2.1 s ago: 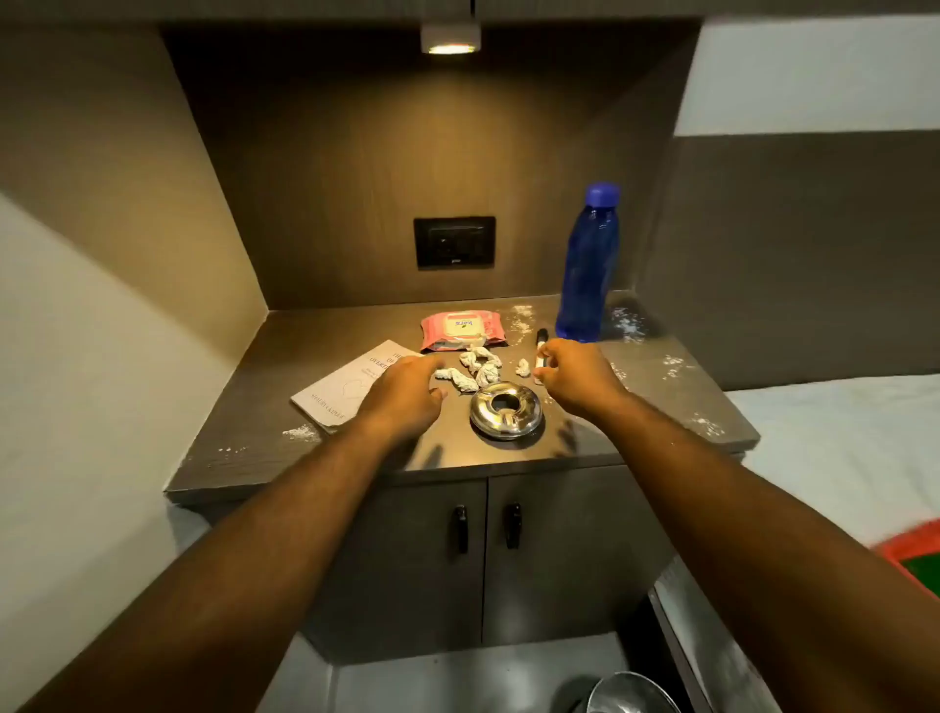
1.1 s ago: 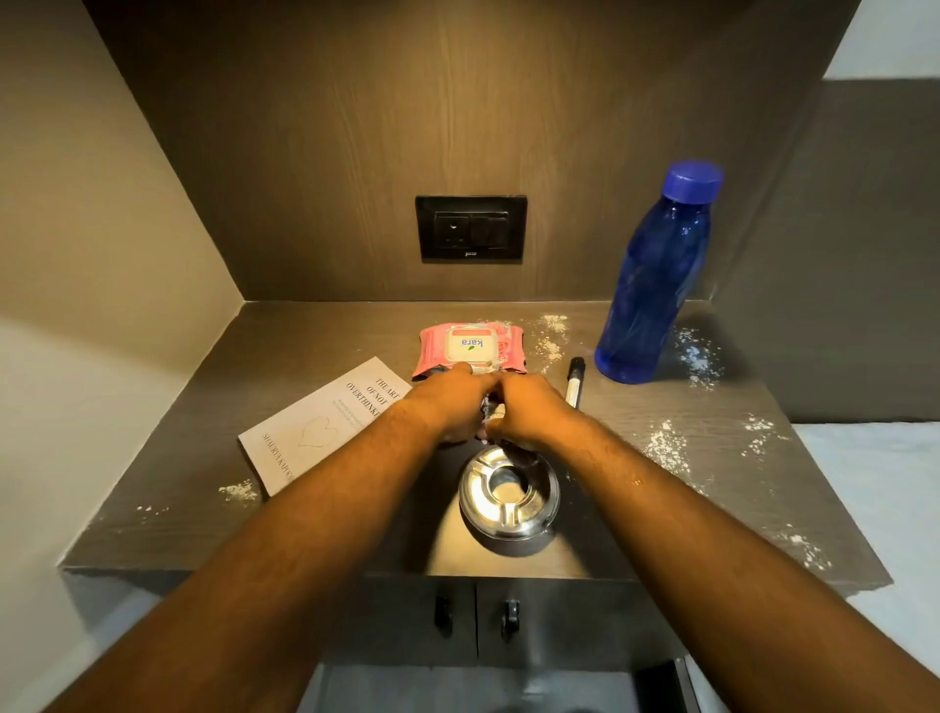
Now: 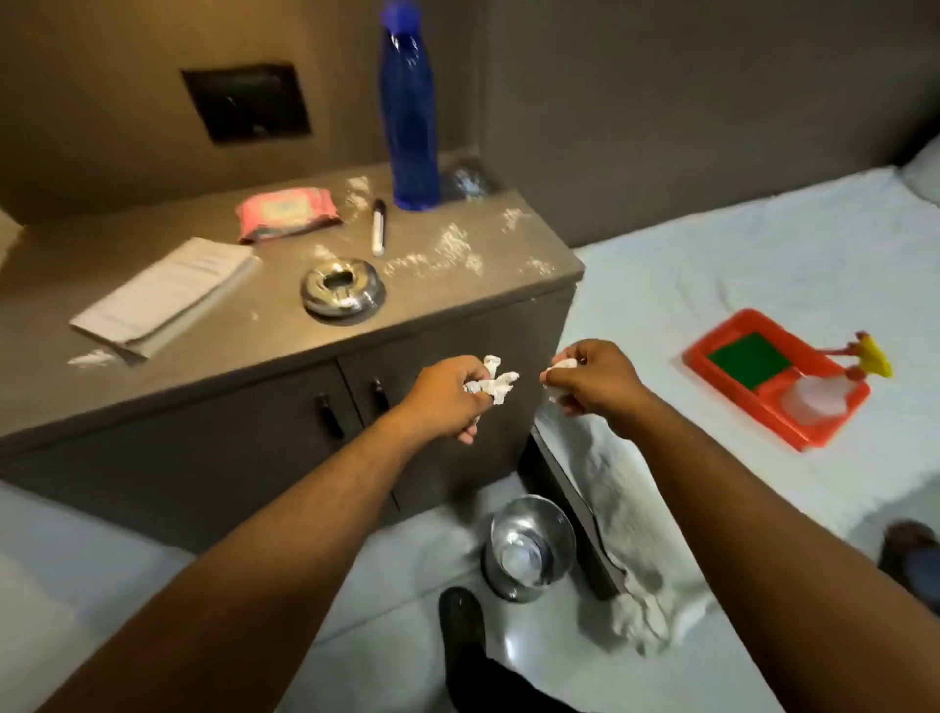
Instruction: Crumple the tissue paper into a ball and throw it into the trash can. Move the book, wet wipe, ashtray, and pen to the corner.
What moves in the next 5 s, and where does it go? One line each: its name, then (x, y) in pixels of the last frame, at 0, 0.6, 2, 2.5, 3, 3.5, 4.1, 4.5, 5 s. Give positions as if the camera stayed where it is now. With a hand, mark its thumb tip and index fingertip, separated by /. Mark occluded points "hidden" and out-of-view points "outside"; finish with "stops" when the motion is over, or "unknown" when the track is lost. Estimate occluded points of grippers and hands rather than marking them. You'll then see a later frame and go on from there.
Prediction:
crumpled white tissue: (492, 382) (539, 528) hidden hidden hidden hidden hidden hidden hidden
crumpled white tissue: (561, 368) (571, 528) hidden hidden hidden hidden hidden hidden hidden
white paperback book: (166, 295) (166, 295) (166, 295) (179, 283) (189, 292) (41, 230) (7, 250) (5, 229) outside
left hand: (482, 397)/(487, 393) (539, 534)/(538, 531) (297, 358)/(287, 326) (112, 284)/(101, 270) (133, 305)/(105, 308) outside (10, 307)/(20, 297) (34, 280)/(37, 272) (224, 227)/(231, 203)
right hand: (542, 378)/(553, 371) (561, 529)/(562, 528) (383, 310)/(406, 264) (204, 263)/(227, 255) (176, 287)/(196, 296) (43, 274)/(66, 246) (54, 301)/(71, 295) (184, 213)/(201, 202) (306, 224)/(307, 220)

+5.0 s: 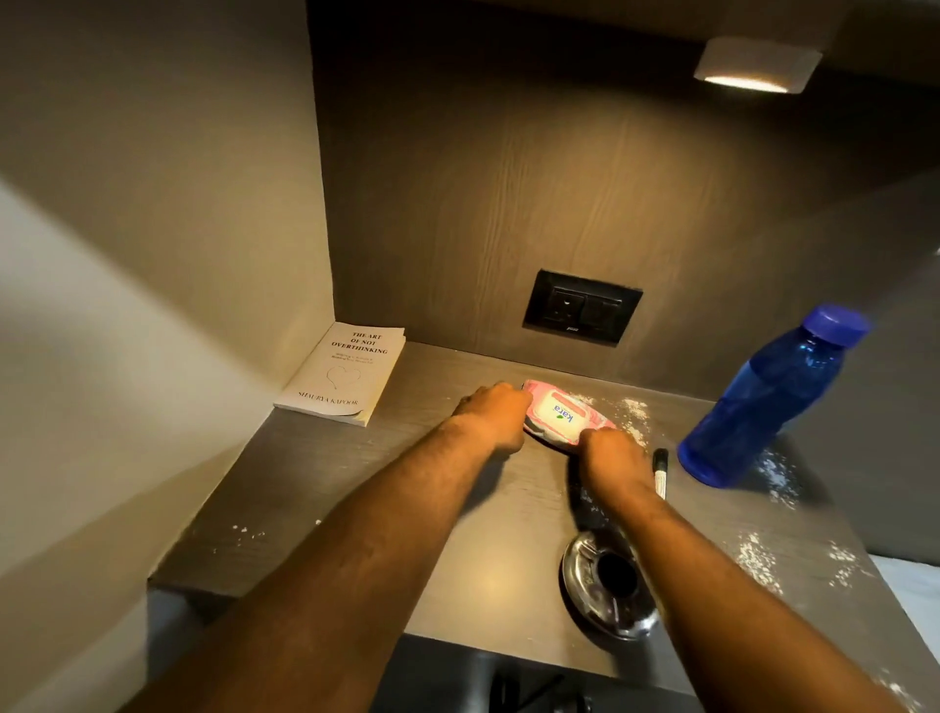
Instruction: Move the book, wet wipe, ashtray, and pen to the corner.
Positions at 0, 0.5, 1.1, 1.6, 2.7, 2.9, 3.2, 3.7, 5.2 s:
pink wet wipe pack: (562, 416) (423, 372) (341, 360) (322, 340) (340, 358) stops
round steel ashtray: (609, 584) (609, 584) (609, 584) hidden (430, 403) (358, 351) (340, 335) stops
white marker pen with black cap: (660, 475) (660, 475) (660, 475) (660, 475) (660, 475) (660, 475) (660, 475) (660, 475) (365, 372)
left hand: (510, 435)/(524, 407) (422, 398)/(399, 359) (316, 390)/(307, 375) (340, 381)/(335, 371) (399, 403)/(394, 379) (319, 365)/(329, 355) (306, 364)/(325, 350) (361, 348)/(356, 334) (338, 404)/(342, 414)
right hand: (582, 455)/(581, 445) (474, 382)/(461, 368) (319, 407)/(339, 406) (397, 385)/(420, 374) (451, 403)/(454, 416) (369, 366)/(372, 366) (353, 358)/(349, 357) (456, 371)/(463, 373) (351, 403)/(343, 405)

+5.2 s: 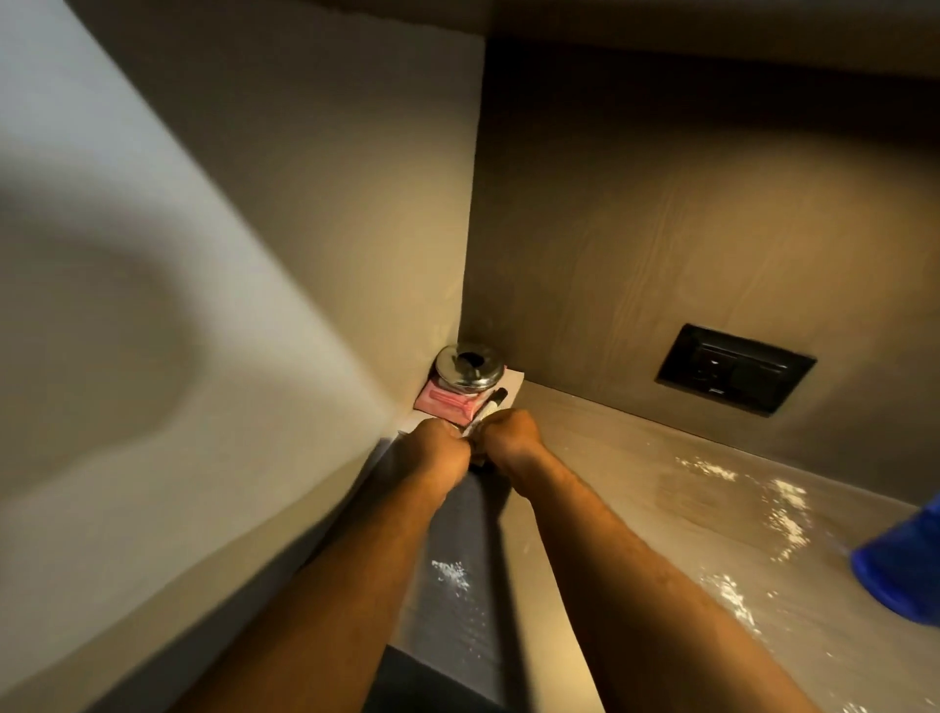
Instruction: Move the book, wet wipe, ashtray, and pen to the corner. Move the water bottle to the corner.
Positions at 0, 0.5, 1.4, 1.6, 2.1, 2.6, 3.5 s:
blue water bottle: (903, 566) (903, 566) outside outside (420, 409) (350, 410) hidden
left hand: (462, 441)/(465, 452) (520, 430)/(500, 447) (856, 554)/(803, 480) (784, 524)/(729, 440) (454, 452)/(423, 406) (409, 457)/(384, 433) outside
right hand: (475, 443)/(466, 443) (620, 438)/(613, 443) (885, 477)/outside (762, 430)/(817, 395) (383, 399)/(448, 353) (383, 432)/(438, 379) outside

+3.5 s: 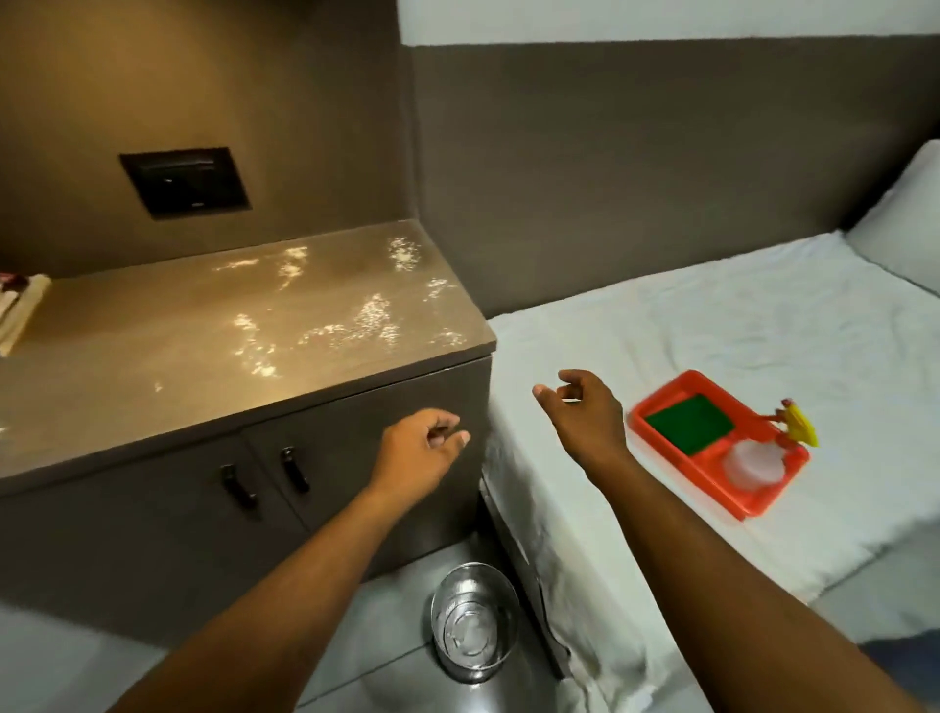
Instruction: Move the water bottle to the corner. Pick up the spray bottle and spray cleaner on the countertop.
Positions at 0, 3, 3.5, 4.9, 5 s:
spray bottle with yellow nozzle: (764, 453) (493, 375) (428, 353) (770, 397) (773, 417)
left hand: (466, 438)/(460, 425) (519, 387)/(473, 359) (475, 370)/(412, 341) (758, 421)/(732, 409) (756, 437)/(739, 426)
right hand: (538, 381)/(560, 370) (448, 313)/(457, 333) (362, 292)/(373, 310) (768, 383)/(776, 386) (774, 400)/(777, 401)

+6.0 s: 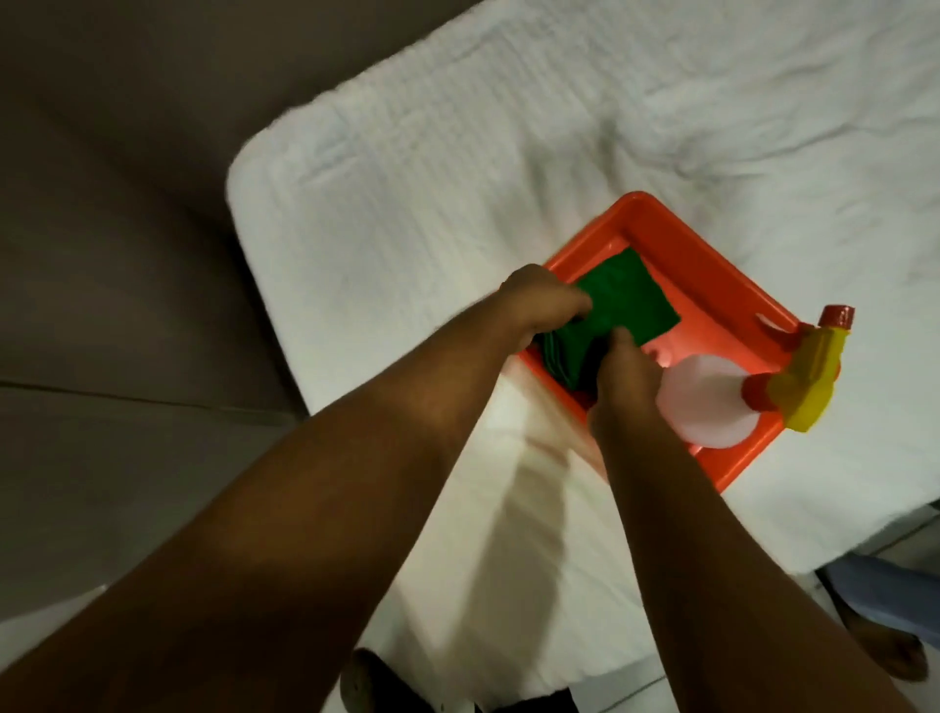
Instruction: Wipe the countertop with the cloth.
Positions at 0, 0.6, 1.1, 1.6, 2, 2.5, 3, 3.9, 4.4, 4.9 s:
green cloth: (605, 316) outside hidden outside outside outside outside outside outside outside
left hand: (581, 309)/(572, 304) outside unknown
right hand: (602, 336)/(601, 329) outside unknown

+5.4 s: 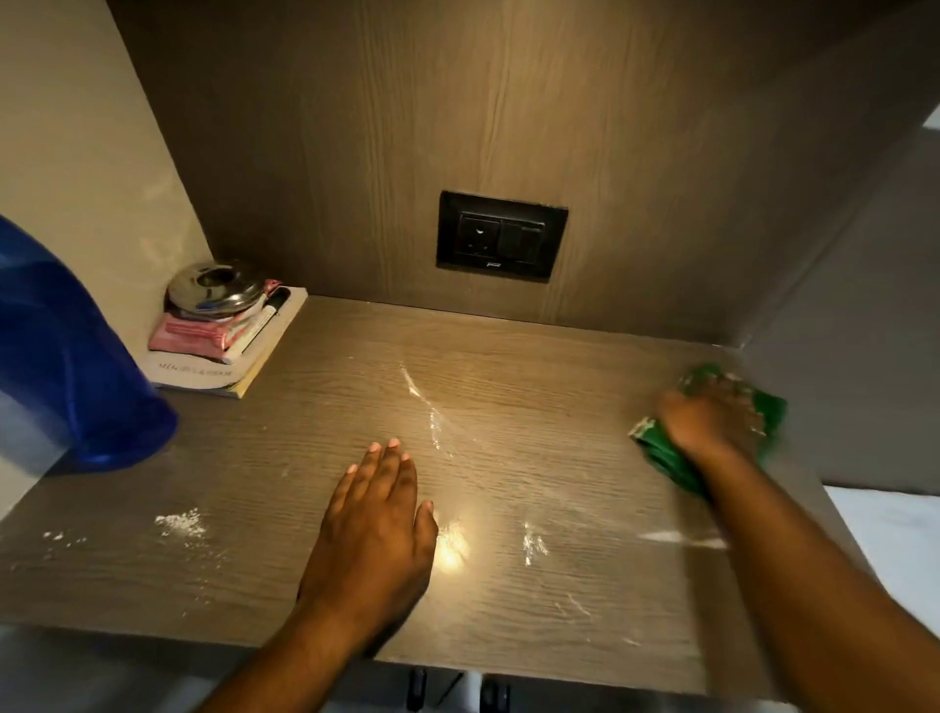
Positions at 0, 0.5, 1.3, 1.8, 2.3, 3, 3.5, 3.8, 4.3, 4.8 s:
green cloth: (708, 429) (802, 555) (607, 474) (743, 422) (550, 482) (592, 598) (392, 533) (55, 599) (55, 587) (11, 580)
left hand: (428, 499)/(409, 441) (424, 497)/(408, 449) (419, 500)/(399, 444) (417, 500)/(391, 436) (424, 497)/(394, 443) (547, 498)/(525, 437) (459, 510)/(431, 444) (149, 549)/(149, 484) (145, 532)/(133, 476) (61, 560)/(36, 492)
right hand: (672, 390)/(705, 384) (778, 499)/(831, 473) (558, 443)/(597, 399) (725, 394)/(752, 379) (491, 489)/(495, 418) (686, 505)/(688, 466) (625, 530)/(640, 512) (550, 504)/(574, 479) (550, 496)/(583, 494) (549, 499)/(583, 482)

